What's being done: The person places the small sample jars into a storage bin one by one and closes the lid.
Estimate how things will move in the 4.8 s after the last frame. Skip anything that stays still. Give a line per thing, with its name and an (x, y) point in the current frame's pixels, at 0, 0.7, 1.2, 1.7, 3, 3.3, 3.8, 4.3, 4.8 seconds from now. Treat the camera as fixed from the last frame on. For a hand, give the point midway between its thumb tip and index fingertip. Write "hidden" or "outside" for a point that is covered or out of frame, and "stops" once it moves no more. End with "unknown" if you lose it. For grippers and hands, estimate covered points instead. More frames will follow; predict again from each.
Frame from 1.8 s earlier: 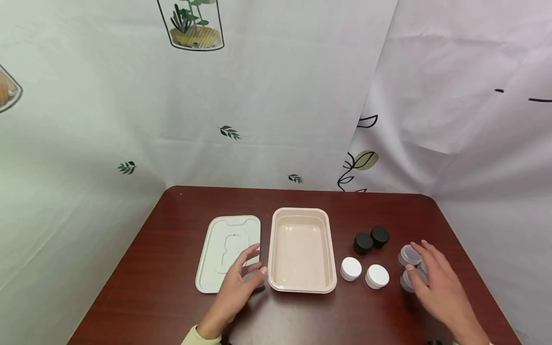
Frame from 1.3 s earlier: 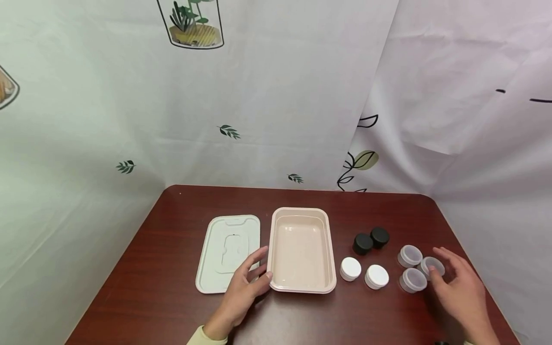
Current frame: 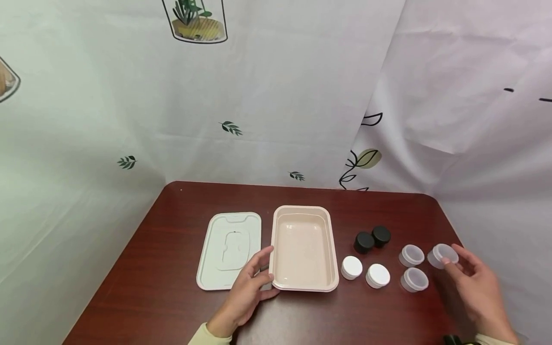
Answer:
small clear plastic jar: (442, 256) (389, 226) (331, 219) (296, 221) (287, 232) stops
right hand: (448, 253) (393, 222) (329, 219) (294, 222) (287, 228) (292, 222) (335, 217) (397, 228) (419, 248)

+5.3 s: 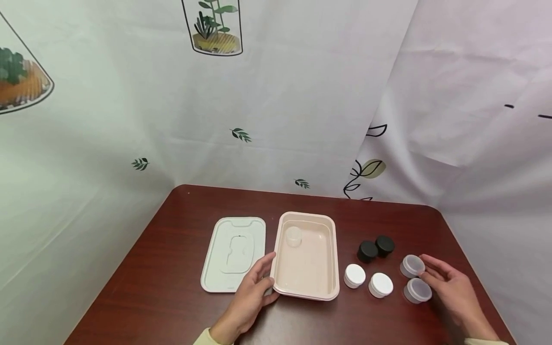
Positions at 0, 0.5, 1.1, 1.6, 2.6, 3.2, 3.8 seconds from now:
small clear plastic jar: (412, 266) (412, 265) (415, 259) (402, 239) (311, 240) (293, 249) (291, 250)
right hand: (419, 265) (416, 265) (422, 259) (408, 239) (311, 239) (290, 248) (290, 252)

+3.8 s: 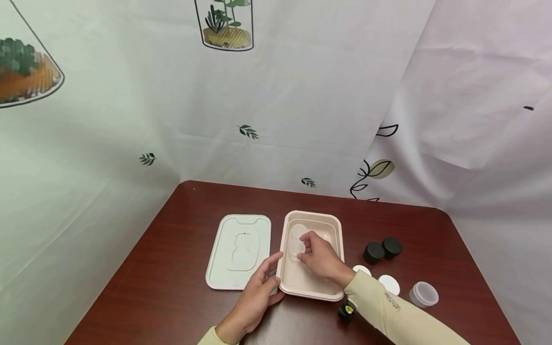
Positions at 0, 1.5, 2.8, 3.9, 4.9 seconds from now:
small clear plastic jar: (423, 295) (423, 295) (425, 293) (361, 253) (300, 259)
right hand: (296, 252) (415, 264) (427, 292) (361, 253) (295, 262)

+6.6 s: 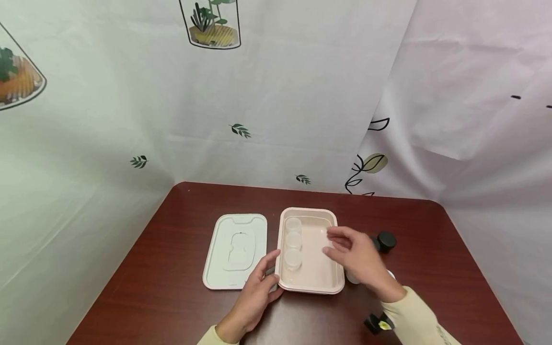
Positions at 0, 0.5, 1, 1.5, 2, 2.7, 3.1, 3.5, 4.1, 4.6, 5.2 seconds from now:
small white jar: (390, 276) (390, 276) (390, 276) (386, 281) (386, 279) (368, 257) (332, 256) (308, 266) (296, 273) (293, 274) (290, 275)
right hand: (322, 242) (382, 250) (389, 271) (384, 279) (384, 277) (366, 256) (328, 257) (304, 268) (292, 278) (290, 280) (314, 260)

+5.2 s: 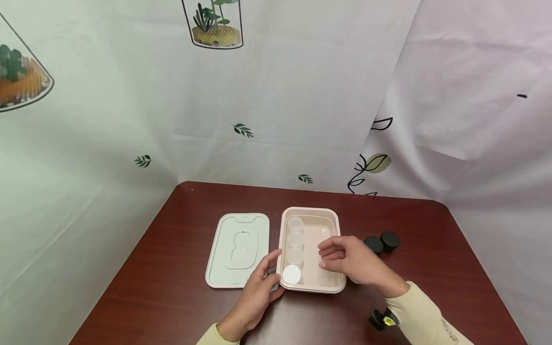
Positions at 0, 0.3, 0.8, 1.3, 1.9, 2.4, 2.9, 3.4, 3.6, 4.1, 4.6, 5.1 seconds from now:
small white jar: (361, 272) (361, 272) (361, 272) (363, 271) (364, 265) (355, 233) (325, 221) (314, 222) (312, 222) (309, 227) (313, 227) (318, 230)
right hand: (316, 260) (341, 255) (363, 260) (358, 272) (360, 265) (351, 232) (322, 220) (312, 222) (310, 223) (309, 230) (310, 231) (338, 207)

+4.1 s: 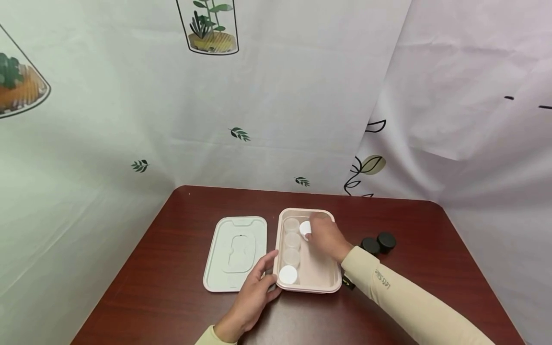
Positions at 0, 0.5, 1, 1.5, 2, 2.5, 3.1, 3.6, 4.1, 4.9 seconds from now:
small black jar: (386, 242) (386, 242) (386, 242) (386, 242) (386, 241) (385, 241) (388, 238) (372, 220) (337, 227) (312, 241)
right hand: (306, 232) (307, 233) (334, 209) (382, 223) (389, 240) (388, 240) (392, 237) (376, 218) (337, 225) (311, 243)

